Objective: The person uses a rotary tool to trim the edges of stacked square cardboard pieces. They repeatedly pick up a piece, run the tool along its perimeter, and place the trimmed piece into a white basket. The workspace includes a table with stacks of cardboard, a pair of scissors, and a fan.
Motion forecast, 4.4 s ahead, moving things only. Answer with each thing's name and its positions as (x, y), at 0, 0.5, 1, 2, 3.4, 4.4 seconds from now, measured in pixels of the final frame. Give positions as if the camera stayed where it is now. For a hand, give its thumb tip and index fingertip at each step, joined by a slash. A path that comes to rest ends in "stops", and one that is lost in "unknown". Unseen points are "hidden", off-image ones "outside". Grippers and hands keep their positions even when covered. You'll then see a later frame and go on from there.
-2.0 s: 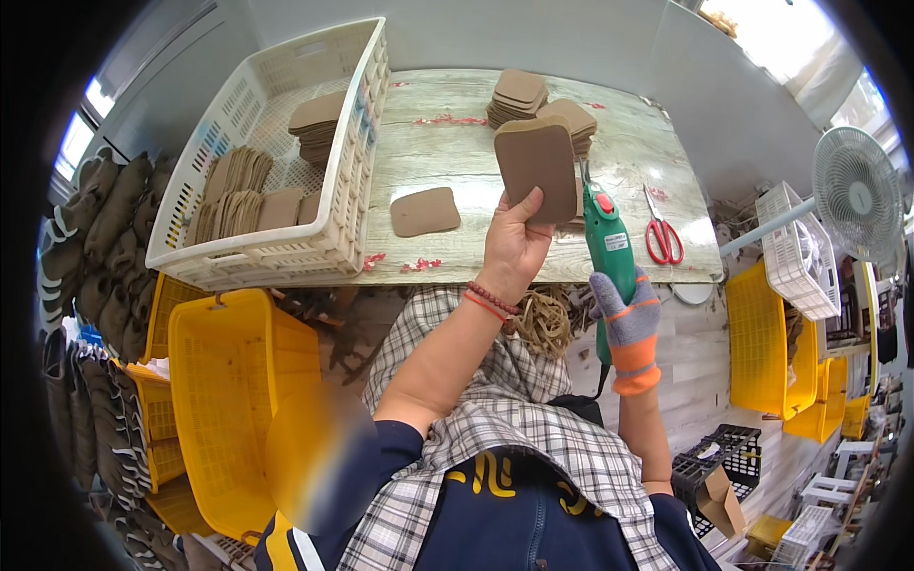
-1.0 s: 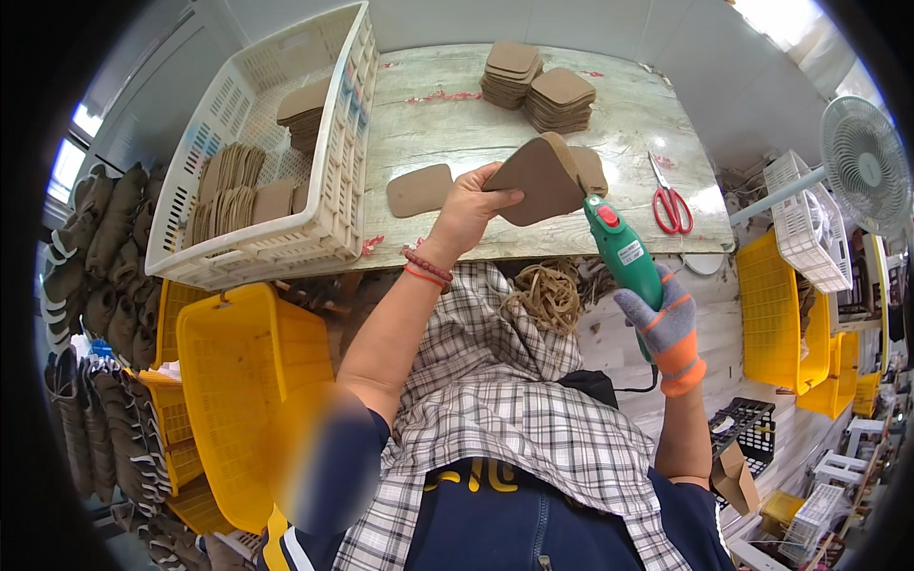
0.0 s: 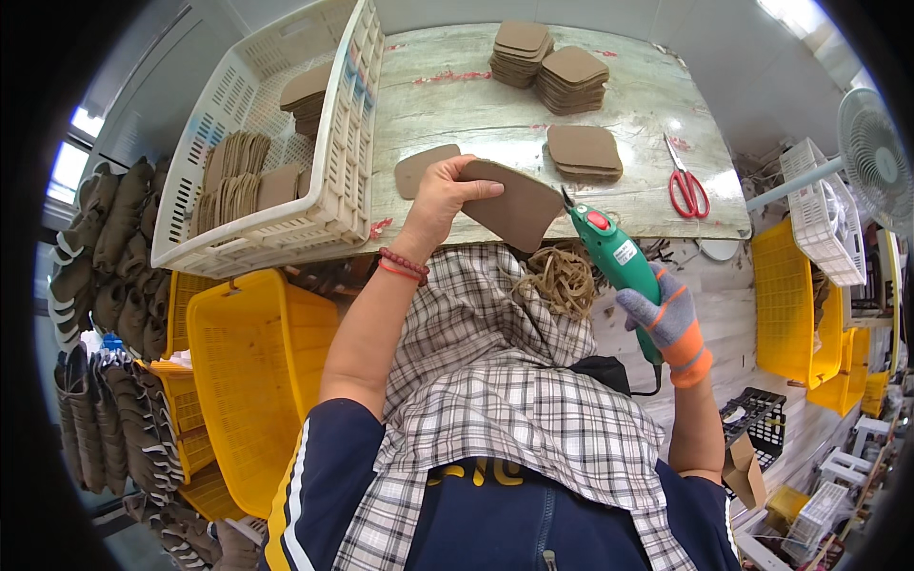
green electric rotary cutter: (618, 258) (606, 269) (600, 267) (631, 258) (632, 208) (658, 229)
brown square cardboard piece: (511, 203) (514, 226) (522, 249) (451, 167) stops
left hand: (499, 190)/(500, 174) (510, 200)/(516, 194) (527, 226)/(536, 218) (469, 143)/(462, 116) (564, 161)/(561, 142) (559, 175)/(558, 153)
right hand: (617, 295)/(624, 277) (606, 306)/(616, 285) (597, 303)/(607, 281) (626, 284)/(633, 279) (613, 237)/(628, 230) (646, 257)/(657, 242)

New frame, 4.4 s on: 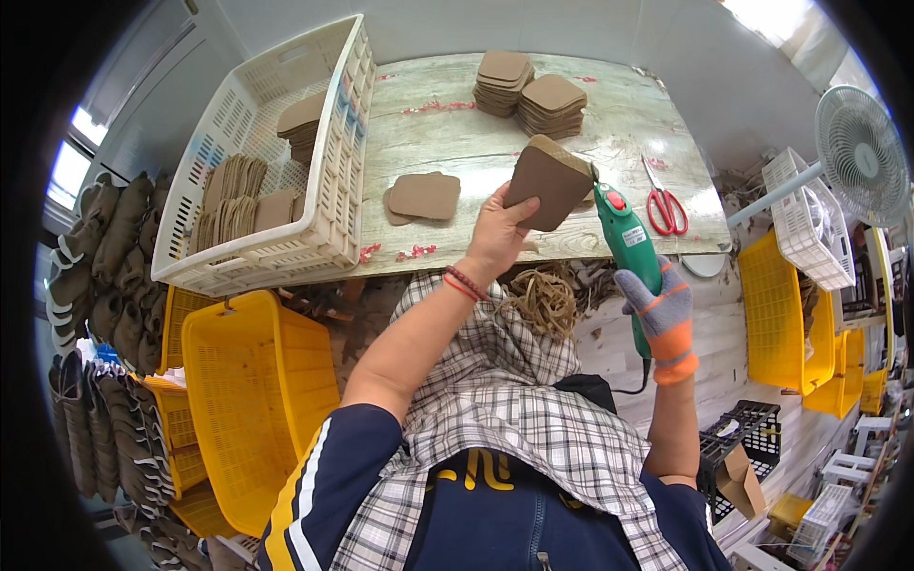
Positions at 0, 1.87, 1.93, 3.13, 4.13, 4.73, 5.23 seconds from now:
green electric rotary cutter: (630, 246) (587, 290) (587, 290) (611, 278) (605, 251) (620, 233) (629, 264)
brown square cardboard piece: (548, 183) (503, 248) (503, 248) (433, 195) stops
brown square cardboard piece: hidden (560, 181) (560, 181) (560, 181) (520, 164) (555, 191) (548, 200)
left hand: (535, 199)/(535, 178) (499, 228)/(500, 218) (501, 228)/(502, 219) (444, 171)/(438, 148) (522, 173)/(516, 162) (556, 204)/(552, 185) (534, 213)/(540, 191)
right hand: (619, 273)/(631, 258) (588, 321)/(598, 306) (586, 321)/(598, 305) (605, 303)/(612, 298) (595, 277)/(607, 270) (608, 260)/(618, 255) (621, 295)/(633, 281)

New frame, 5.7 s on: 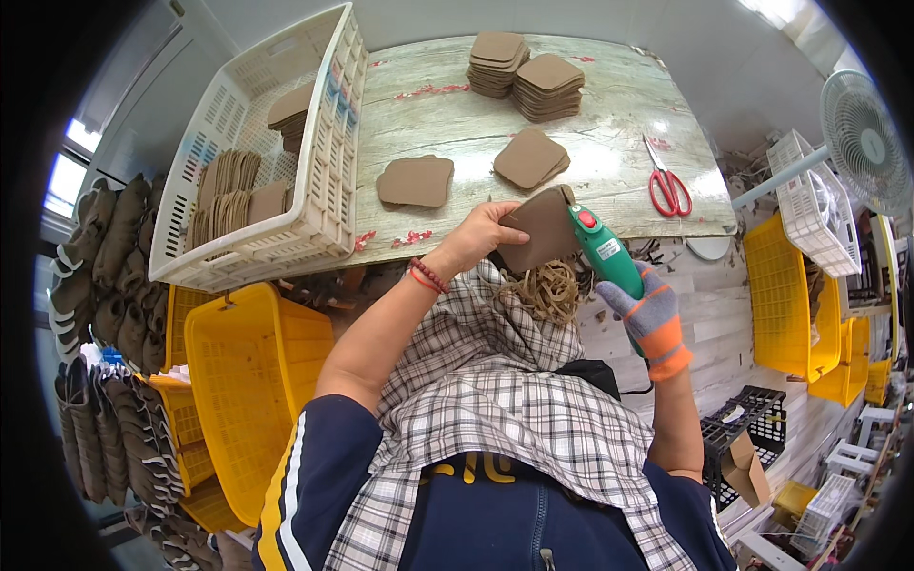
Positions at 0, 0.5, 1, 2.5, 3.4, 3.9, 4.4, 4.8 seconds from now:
green electric rotary cutter: (608, 256) (602, 261) (594, 276) (567, 252) (607, 251) (608, 233) (634, 218) (634, 251)
brown square cardboard piece: (537, 230) (510, 229) (491, 228) (496, 250) (412, 180) stops
brown square cardboard piece: (528, 157) (528, 157) (528, 157) (528, 157) (544, 146) (536, 142) (571, 180) (553, 188)
left hand: (526, 236)/(537, 215) (500, 222)/(494, 208) (490, 210)/(488, 198) (492, 214)/(493, 203) (528, 167)/(511, 158) (538, 156)/(531, 141) (565, 194)/(563, 173) (539, 199)/(544, 175)
right hand: (599, 288)/(618, 272) (599, 292)/(608, 281) (593, 309)/(604, 293) (568, 284)/(578, 272) (599, 274)/(610, 272) (597, 262)/(611, 254) (621, 247)/(631, 245) (627, 283)/(638, 271)

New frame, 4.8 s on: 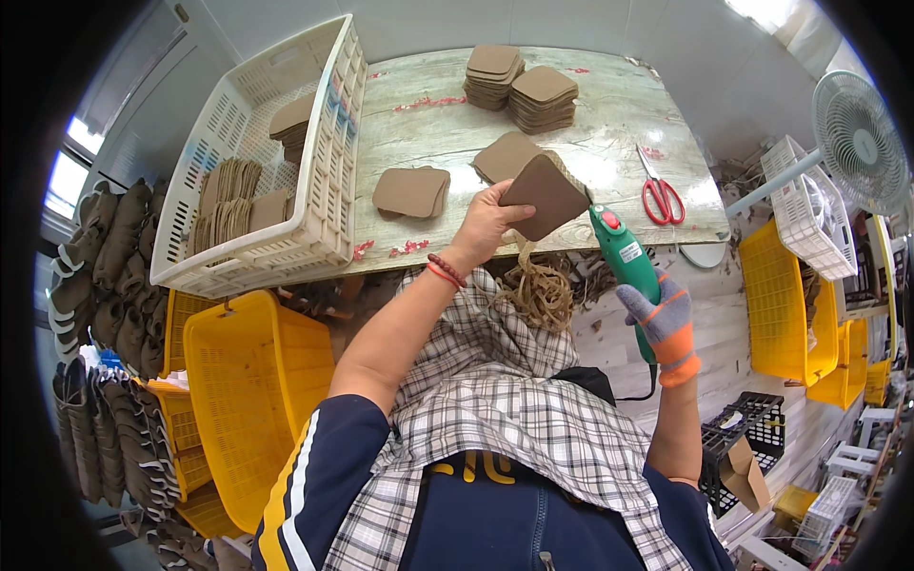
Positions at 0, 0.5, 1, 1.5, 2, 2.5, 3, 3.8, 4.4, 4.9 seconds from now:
green electric rotary cutter: (626, 258) (604, 271) (598, 276) (589, 286) (578, 285) (567, 270) (595, 264) (604, 235) (604, 234) (620, 220)
brown square cardboard piece: (544, 197) (537, 244) (506, 237) (498, 245) (508, 266) (510, 281) (406, 185) stops
brown square cardboard piece: (504, 157) (504, 157) (504, 157) (504, 157) (504, 157) (504, 157) (504, 157) (517, 138) (532, 152) (558, 183)
left hand: (533, 209)/(538, 186) (523, 251)/(535, 232) (500, 223)/(496, 214) (497, 228)/(498, 218) (512, 249)/(513, 236) (514, 262)/(522, 245) (467, 160)/(453, 133) (525, 159)/(514, 146) (542, 172)/(532, 159) (562, 204)/(557, 186)
right hand: (619, 290)/(630, 278) (596, 304)/(613, 289) (598, 307)/(606, 299) (591, 316)/(598, 308) (580, 317)/(592, 308) (569, 300)/(577, 291) (591, 290)/(601, 288) (593, 262)/(605, 259) (592, 260)/(604, 258) (608, 247)/(617, 240)

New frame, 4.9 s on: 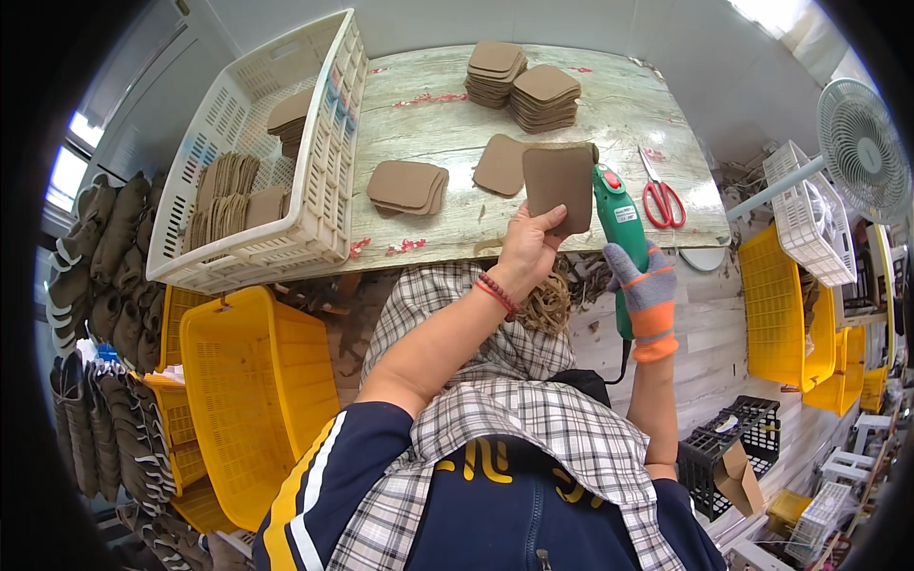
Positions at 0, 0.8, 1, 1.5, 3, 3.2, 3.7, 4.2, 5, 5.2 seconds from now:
green electric rotary cutter: (620, 223) (605, 264) (598, 255) (592, 272) (577, 266) (582, 282) (563, 264) (576, 251) (578, 234) (590, 248)
brown square cardboard piece: (558, 188) (530, 218) (531, 236) (495, 236) (499, 257) (486, 240) (504, 275) (462, 177) (490, 180) (444, 169)
left hand: (562, 205)/(557, 187) (513, 233)/(524, 207) (516, 248)/(528, 225) (488, 218)/(488, 209) (504, 243)/(504, 224) (490, 224)/(486, 213) (509, 247)/(517, 219) (483, 191)/(482, 177) (506, 203)/(502, 190) (450, 188)/(446, 173)
right hand: (608, 250)/(617, 243) (598, 296)/(615, 279) (592, 290)/(607, 278) (592, 303)/(600, 295) (576, 297)/(584, 287) (583, 314)/(593, 301) (565, 292)/(573, 282) (567, 277)/(582, 270) (568, 262)/(585, 255) (581, 273)/(594, 266)

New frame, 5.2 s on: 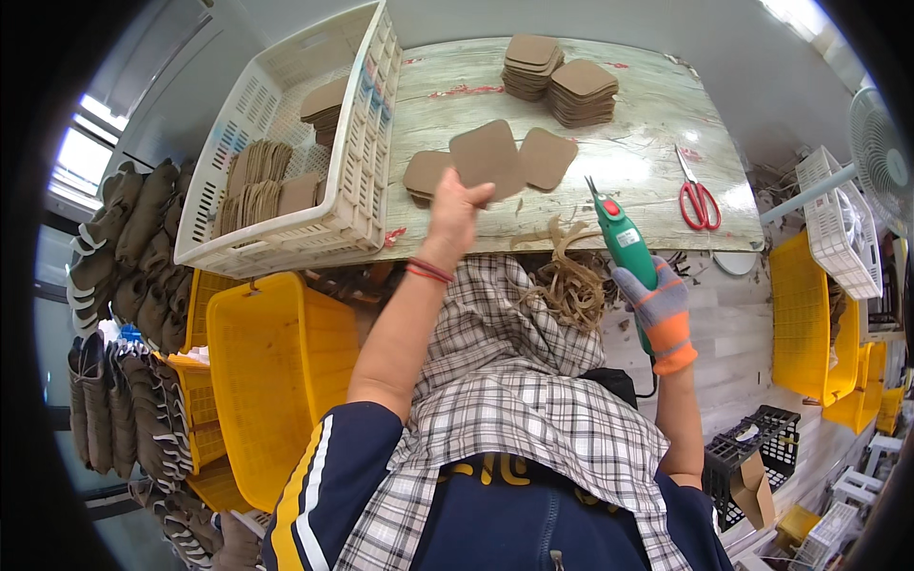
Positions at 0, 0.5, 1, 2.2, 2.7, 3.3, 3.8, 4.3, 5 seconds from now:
green electric rotary cutter: (627, 247) (640, 256) (631, 246) (643, 238) (655, 229) (658, 255) (636, 258) (625, 270) (610, 276)
brown square cardboard piece: (487, 161) (437, 176) stops
brown square cardboard piece: (547, 158) (547, 158) (571, 164) (541, 137) (580, 175) (569, 192) (558, 234) (521, 235) (516, 242)
left hand: (487, 180)/(484, 165) (463, 142)/(450, 128) (543, 175)/(530, 157) (572, 157)/(565, 138) (595, 193)/(590, 168) (559, 199)/(568, 177) (550, 240)/(569, 216) (525, 223)/(530, 207) (534, 214)/(536, 202)
right hand: (617, 271)/(630, 265) (629, 280)/(641, 276) (622, 270)/(636, 267) (627, 270)/(643, 259) (639, 257)/(653, 252) (649, 287)/(660, 275) (628, 292)/(643, 277) (622, 301)/(633, 293) (609, 310)/(619, 299)

